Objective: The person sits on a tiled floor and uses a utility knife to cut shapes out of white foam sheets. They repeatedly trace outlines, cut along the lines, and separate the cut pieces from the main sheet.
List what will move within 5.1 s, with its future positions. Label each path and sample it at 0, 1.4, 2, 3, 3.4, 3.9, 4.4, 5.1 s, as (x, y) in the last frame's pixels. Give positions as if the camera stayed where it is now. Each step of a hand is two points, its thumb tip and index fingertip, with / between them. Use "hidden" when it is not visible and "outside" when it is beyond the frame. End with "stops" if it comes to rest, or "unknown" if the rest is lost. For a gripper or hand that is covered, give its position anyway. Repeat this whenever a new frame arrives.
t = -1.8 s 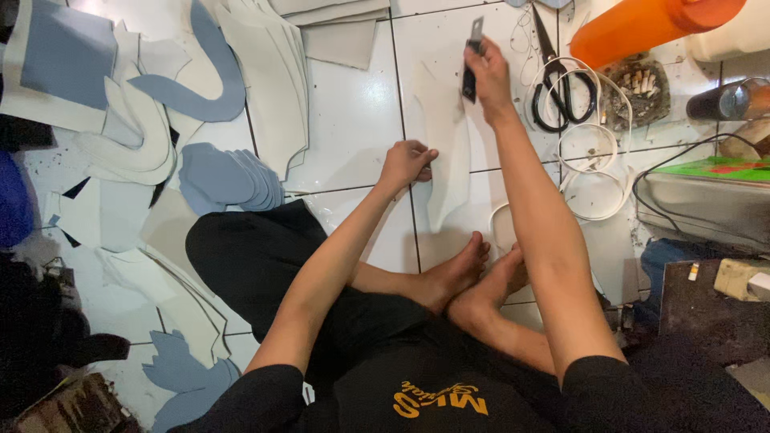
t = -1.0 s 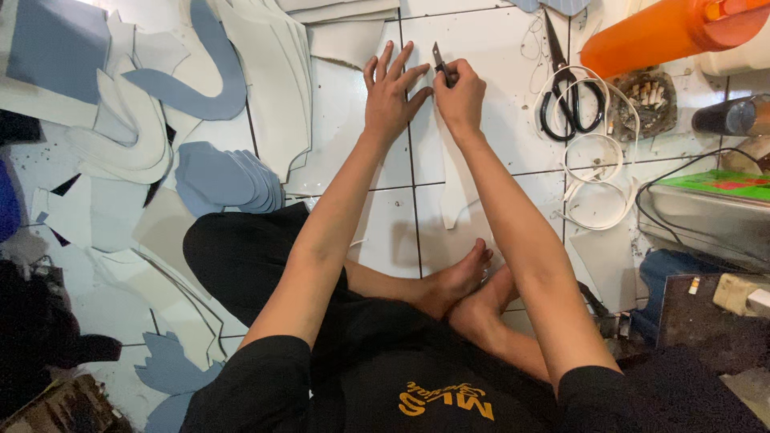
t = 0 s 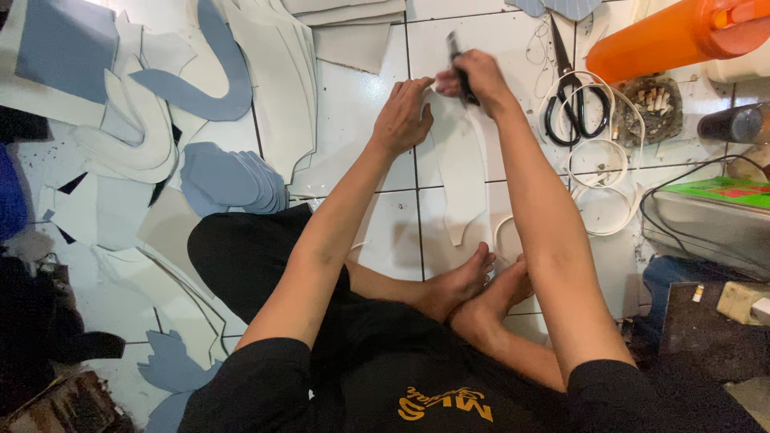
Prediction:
black utility knife: (460, 66) (461, 66) (447, 65) (445, 65) (443, 61) (442, 64) (444, 73) (446, 90)
white foam cutout: (461, 162) (470, 142) stops
left hand: (423, 106)/(430, 82) (433, 83)/(436, 62) (436, 76)/(436, 54) (436, 74)/(435, 54) (436, 73)/(438, 48) (436, 75)/(437, 49) stops
right hand: (458, 54)/(459, 59) (466, 71)/(468, 68) (447, 70)/(447, 77) (445, 69)/(450, 81) (447, 66)/(448, 77) (448, 76)/(449, 84) (448, 82)/(450, 91) (452, 102)/(453, 113)

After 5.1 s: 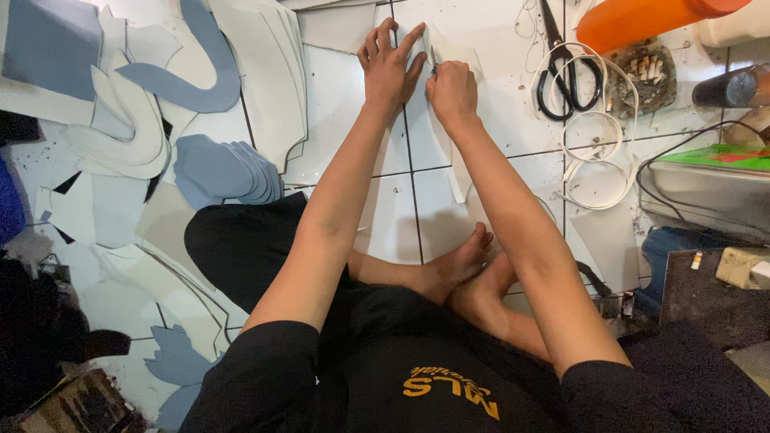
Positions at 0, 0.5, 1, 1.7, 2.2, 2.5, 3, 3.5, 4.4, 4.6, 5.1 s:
black utility knife: (434, 67) (440, 73) (479, 62) (445, 44) (441, 43) (437, 41) (438, 43) (442, 58) (441, 73) stops
white foam cutout: (458, 118) (459, 116) (447, 92) (452, 90) (450, 92) (449, 92) (450, 92) (450, 91) (453, 87) stops
left hand: (419, 56)/(421, 28) (430, 65)/(423, 27) (422, 65)/(410, 28) (434, 98)/(435, 61) (433, 98)/(436, 60) (434, 97)/(434, 62) (434, 96)/(433, 62) (437, 95)/(434, 62) (435, 87)/(432, 56) stops
right hand: (441, 80)/(443, 91) (444, 80)/(448, 92) (473, 68)/(476, 72) (442, 50)/(441, 47) (440, 46)/(441, 47) (441, 44)/(448, 56) (443, 49)/(448, 60) (444, 63)/(450, 77) (446, 78)/(448, 89) (447, 85)/(449, 97) (444, 81)/(449, 95)

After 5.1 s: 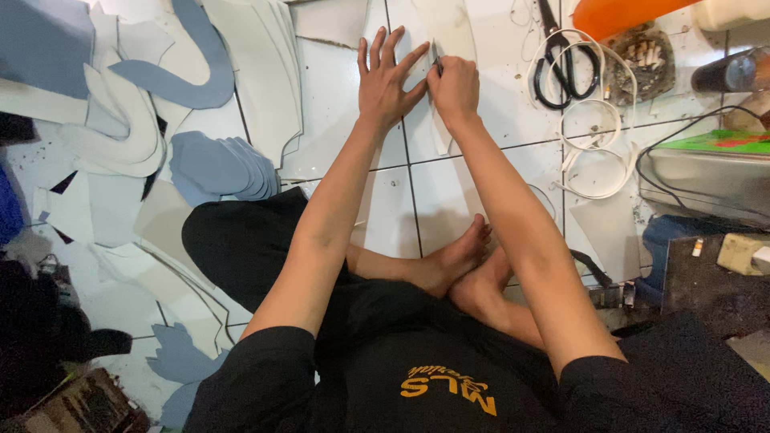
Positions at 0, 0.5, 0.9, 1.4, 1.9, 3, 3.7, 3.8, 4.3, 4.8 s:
black utility knife: (438, 65) (437, 80) (442, 99) (446, 86) (446, 84) (449, 114) (456, 130) (458, 131) (505, 115) (531, 140)
white foam cutout: (448, 72) (449, 70) (452, 70) (455, 66) (455, 61) (456, 58) (456, 61) (456, 61) (453, 55) (406, 47)
left hand: (430, 74)/(428, 44) (429, 78)/(425, 46) (430, 78)/(425, 49) (430, 84)/(435, 59) (437, 89)/(434, 64) (437, 96)/(436, 65) (438, 102)/(436, 66) (437, 103)/(436, 66) (451, 112)/(425, 72) (370, 99)/(350, 80)
right hand: (438, 70)/(443, 85) (439, 85)/(443, 97) (443, 104)/(445, 112) (447, 93)/(452, 103) (450, 91)/(453, 102) (450, 120)/(454, 128) (462, 135)/(465, 141) (463, 137)/(467, 144) (500, 122)/(503, 123) (523, 133)/(535, 127)

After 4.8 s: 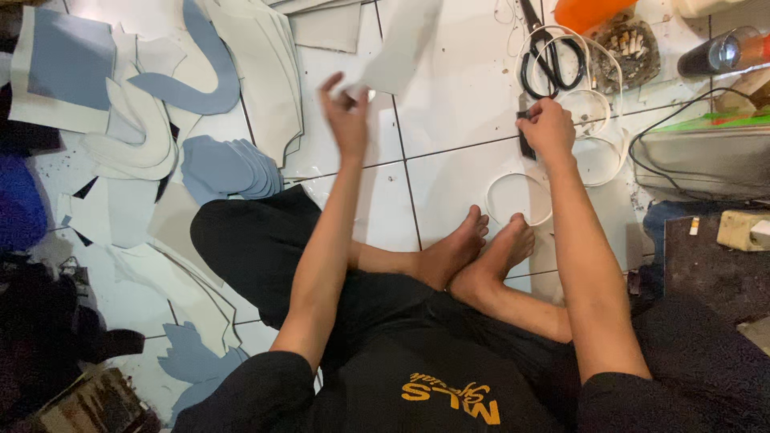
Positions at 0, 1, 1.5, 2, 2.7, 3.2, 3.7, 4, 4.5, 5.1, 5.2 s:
black utility knife: (526, 130) (513, 141) (513, 141) (513, 141) (513, 141) (513, 141) (513, 141) (513, 139) (513, 136) (513, 115) (512, 104)
white foam cutout: (397, 42) (387, 179) (408, 185) (275, 163) (346, 122) (400, 148) (382, 148) (128, 221) (171, 282) stops
left hand: (365, 92)/(346, 75) (376, 174)/(378, 170) (375, 166)/(372, 160) (131, 164)/(130, 158) (283, 152)/(288, 129) (363, 138)/(363, 108) (370, 158)/(361, 133) (129, 240)/(116, 222) (201, 272)/(146, 298) (150, 242)/(99, 270) (165, 180)/(139, 187)
right hand: (517, 124)/(529, 118) (394, 162)/(392, 153) (436, 137)/(434, 137) (616, 52)/(613, 61) (480, 94)/(412, 142) (396, 174)/(401, 155) (389, 170)/(390, 163) (460, 107)/(458, 107) (502, 141)/(534, 124) (504, 124)/(518, 117) (505, 112)/(519, 105)

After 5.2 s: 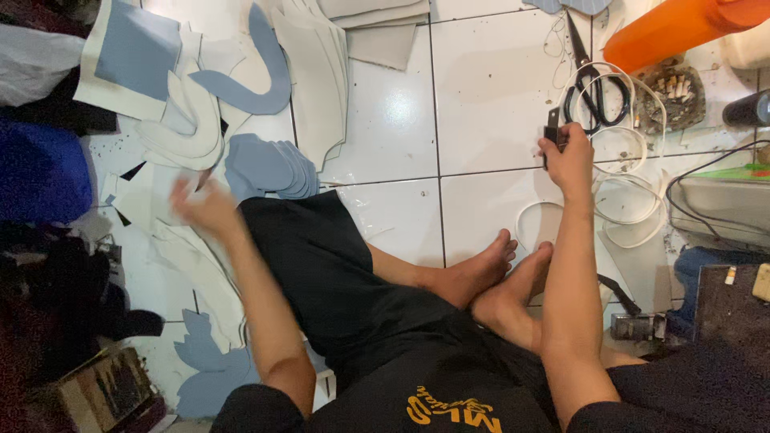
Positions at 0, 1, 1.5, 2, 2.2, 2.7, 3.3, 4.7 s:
black utility knife: (551, 135) (512, 118) (527, 137) (498, 115) (523, 101) (468, 53) (458, 54) (453, 56)
white foam cutout: (314, 81) (479, 137) (497, 135) (472, 120) stops
left hand: (211, 174)/(187, 179) (475, 109)/(459, 118) (476, 36)/(458, 3) (456, 101)/(457, 68) (464, 104)/(458, 60) (446, 72)/(449, 53) stops
right hand: (543, 141)/(557, 135) (486, 125)/(503, 135) (502, 143)/(520, 156) (480, 121)/(499, 134) (506, 100)/(525, 102) (462, 62)/(463, 67) (457, 60)/(461, 73) (459, 67)/(460, 74)

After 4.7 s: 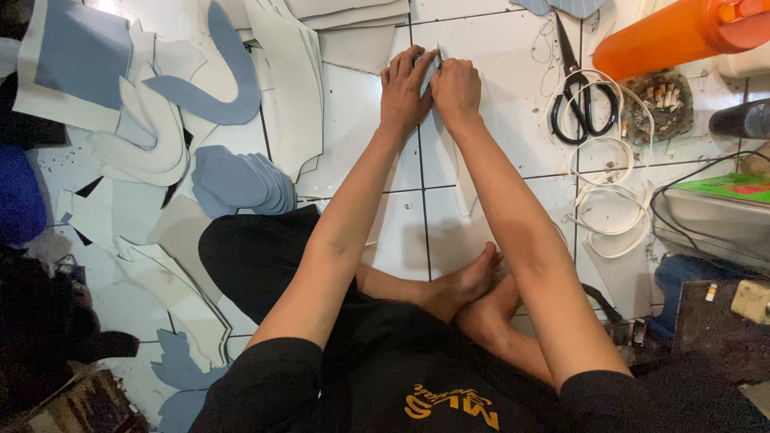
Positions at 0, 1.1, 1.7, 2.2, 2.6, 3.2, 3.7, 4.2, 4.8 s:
black utility knife: (439, 63) (444, 93) (492, 104) (470, 64) (455, 63) (452, 61) (452, 60) (454, 67) (455, 78)
white foam cutout: (464, 132) (466, 136) (466, 111) stops
left hand: (435, 76)/(434, 54) (431, 82)/(433, 56) (441, 67)/(429, 35) (448, 114)/(447, 83) (444, 115)/(446, 85) (443, 114)/(447, 85) (444, 114)/(445, 86) stops
right hand: (445, 72)/(446, 79) (450, 101)/(451, 111) (487, 110)/(493, 112) (470, 73)/(470, 68) (456, 67)/(458, 68) (454, 64)/(457, 67) (456, 65)/(460, 72) (458, 70)/(463, 78) (457, 81)/(461, 90)

